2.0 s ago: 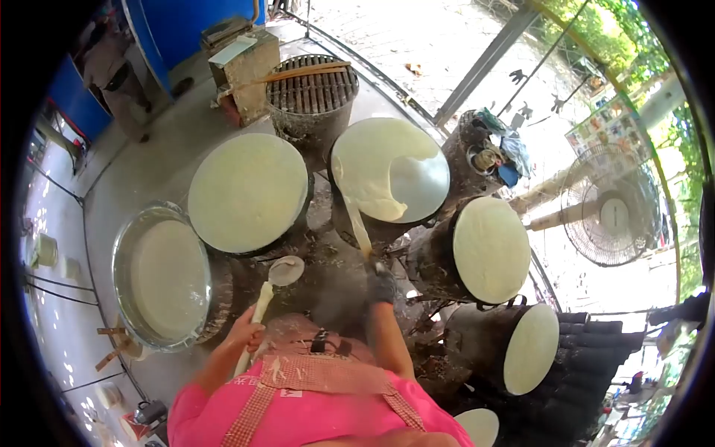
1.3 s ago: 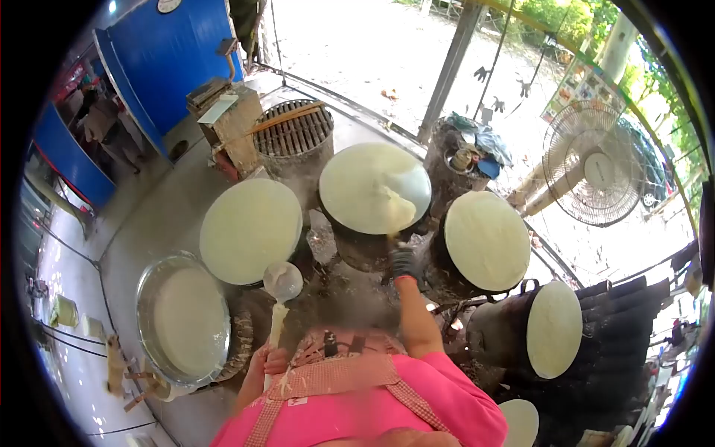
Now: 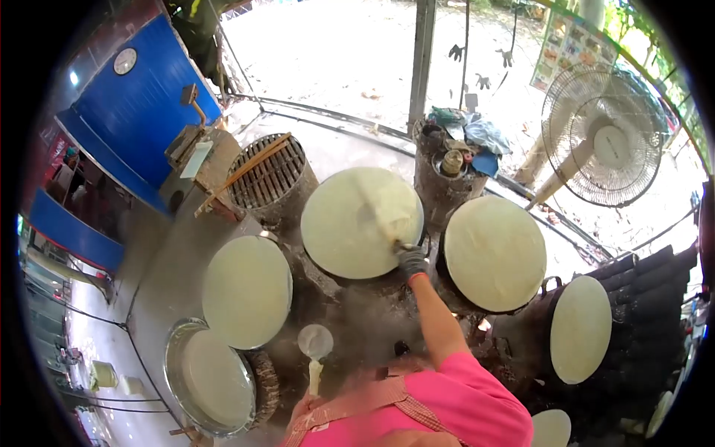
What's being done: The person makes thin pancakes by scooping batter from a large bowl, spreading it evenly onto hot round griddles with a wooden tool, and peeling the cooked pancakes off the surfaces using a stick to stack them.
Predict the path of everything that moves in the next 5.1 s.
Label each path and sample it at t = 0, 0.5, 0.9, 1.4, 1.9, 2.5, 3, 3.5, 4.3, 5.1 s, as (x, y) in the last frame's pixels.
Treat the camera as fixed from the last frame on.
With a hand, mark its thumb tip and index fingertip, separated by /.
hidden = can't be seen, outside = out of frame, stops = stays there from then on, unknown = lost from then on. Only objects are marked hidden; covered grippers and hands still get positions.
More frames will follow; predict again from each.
metal ladle with pale handle: (315, 364) (288, 362) (291, 317) (325, 272) (323, 344) (455, 420) (387, 385) (374, 369) (353, 393) (238, 405)
flat wooden spreading stick: (382, 221) (392, 236) (402, 230) (365, 265) (385, 325) outside (514, 373) (481, 339) (567, 177) (200, 104)
thin round pancake: (495, 253) (495, 253) (495, 253) (495, 253) (495, 253) (495, 253) (495, 253) (495, 253) (543, 215) (328, 176)
left hand: (311, 392)/(305, 403) (287, 389)/(282, 397) (289, 331)/(286, 340) (326, 274)/(324, 291) (321, 348)/(310, 365) (446, 413)/(445, 422) (380, 386)/(370, 393) (367, 374)/(377, 375) (349, 402)/(359, 400) (241, 411)/(244, 422)
right hand: (397, 243)/(402, 244) (411, 264)/(406, 261) (421, 254)/(426, 252) (398, 306)/(401, 304) (405, 379)/(414, 369) outside (489, 415)/(490, 418) (494, 387)/(503, 385) (583, 242)/(584, 245) (235, 147)/(243, 136)

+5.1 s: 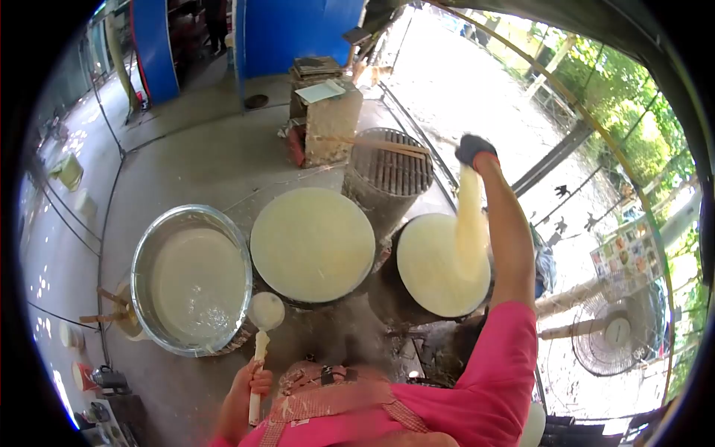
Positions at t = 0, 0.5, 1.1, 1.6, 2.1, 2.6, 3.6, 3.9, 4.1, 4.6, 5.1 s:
metal ladle with pale handle: (260, 349) (264, 321) (183, 327) (180, 328) (108, 295) (116, 316) (532, 359) (531, 336) (555, 322) (467, 328) (474, 332)
flat wooden spreading stick: (463, 95) (419, 134) (256, 193) (196, 310) (189, 286) (217, 329) (531, 394) (554, 385) (538, 378) (517, 350) (533, 373)
thin round pancake: (470, 223) (398, 142) (389, 158) stops
left hand: (257, 356)/(256, 370) (263, 336)/(267, 348) (196, 343)/(191, 332) (184, 325)/(183, 326) (107, 297)/(113, 297) (117, 319)/(119, 325) (527, 369)/(528, 358) (514, 342)/(526, 335) (540, 332)/(554, 319) (450, 338)/(466, 327) (457, 343)/(468, 328)
right hand: (458, 152)/(464, 150) (436, 162)/(435, 164) (299, 202)/(299, 201) (216, 299)/(225, 293) (218, 311)/(225, 299) (251, 339)/(251, 337) (508, 431)/(518, 424) (525, 411)/(518, 408) (513, 399)/(510, 402) (498, 378)/(501, 376) (521, 393)/(517, 390)

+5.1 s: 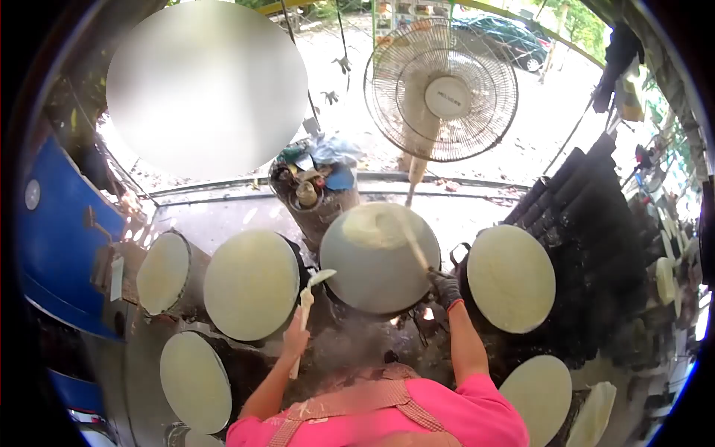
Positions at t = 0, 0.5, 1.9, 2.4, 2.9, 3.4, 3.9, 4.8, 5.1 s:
metal ladle with pale handle: (305, 307) (313, 330) (304, 387) (283, 398) (261, 419) (263, 413) (305, 393) (293, 398) (294, 382)
flat wooden spreading stick: (414, 246) (380, 249) (390, 260) (448, 308) (390, 322) (389, 305) (419, 304) (398, 282) (398, 261)
left hand: (304, 334)/(298, 311) (323, 356)/(309, 335) (322, 411)/(307, 396) (293, 420)/(283, 403) (266, 443)/(263, 426) (264, 436)/(266, 445) (300, 415)/(297, 425) (290, 414)/(287, 422) (291, 392)/(288, 401)
right hand: (430, 273)/(425, 275) (417, 274)/(414, 275) (439, 257)/(436, 255) (487, 332)/(487, 328) (390, 365)/(394, 360) (398, 343)/(399, 342) (430, 338)/(431, 334) (422, 317)/(420, 316) (432, 296)/(435, 294)

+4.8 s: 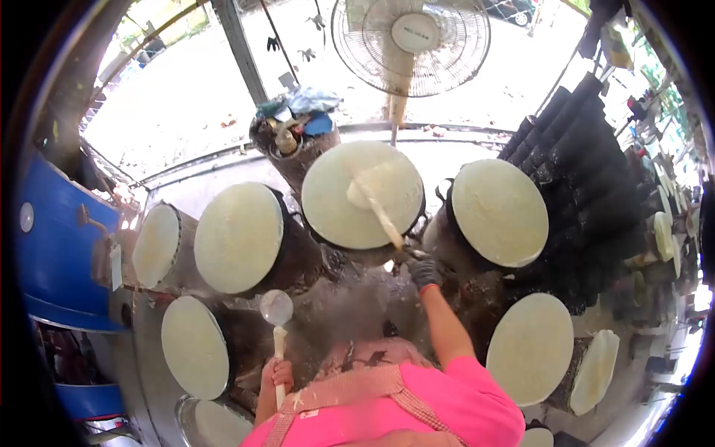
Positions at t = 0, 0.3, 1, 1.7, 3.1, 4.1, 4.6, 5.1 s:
metal ladle with pale handle: (279, 341) (280, 324) (330, 248) (368, 380) (421, 428) (430, 431) outside outside
flat wooden spreading stick: (380, 215) (378, 192) (367, 230) (486, 363) hidden (641, 423) (618, 407) (310, 404)
thin round pancake: (536, 439) (536, 439) (536, 439) (536, 439) outside (620, 366) (594, 371) hidden
left hand: (278, 359)/(275, 369) (277, 335)/(275, 345) (334, 257)/(331, 264) (351, 387)/(364, 392) (411, 428)/(418, 435) (421, 436)/(429, 436) outside outside
right hand: (408, 249)/(406, 248) (416, 225)/(419, 224) (402, 286)/(405, 285) (457, 417)/(462, 413) unknown

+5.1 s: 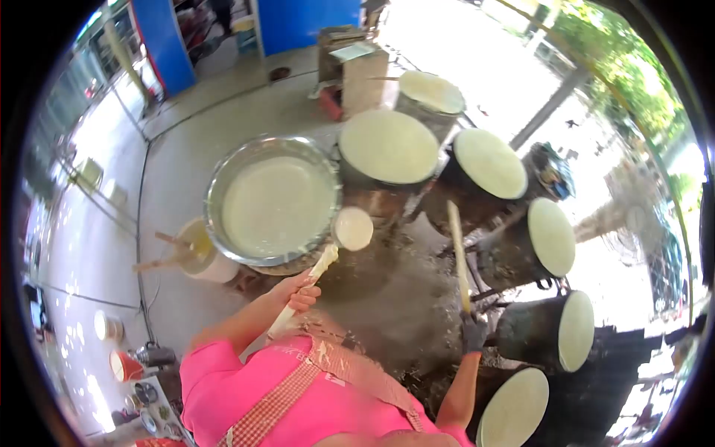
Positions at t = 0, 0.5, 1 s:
metal ladle with pale handle: (325, 259) (242, 230) (238, 191)
flat wooden spreading stick: (459, 259) (280, 209) (285, 216)
left hand: (314, 275)/(321, 271) (250, 232)/(253, 230) (235, 192)/(241, 194)
right hand: (465, 314)/(464, 318) (297, 223)/(310, 221) (303, 248)/(318, 252)

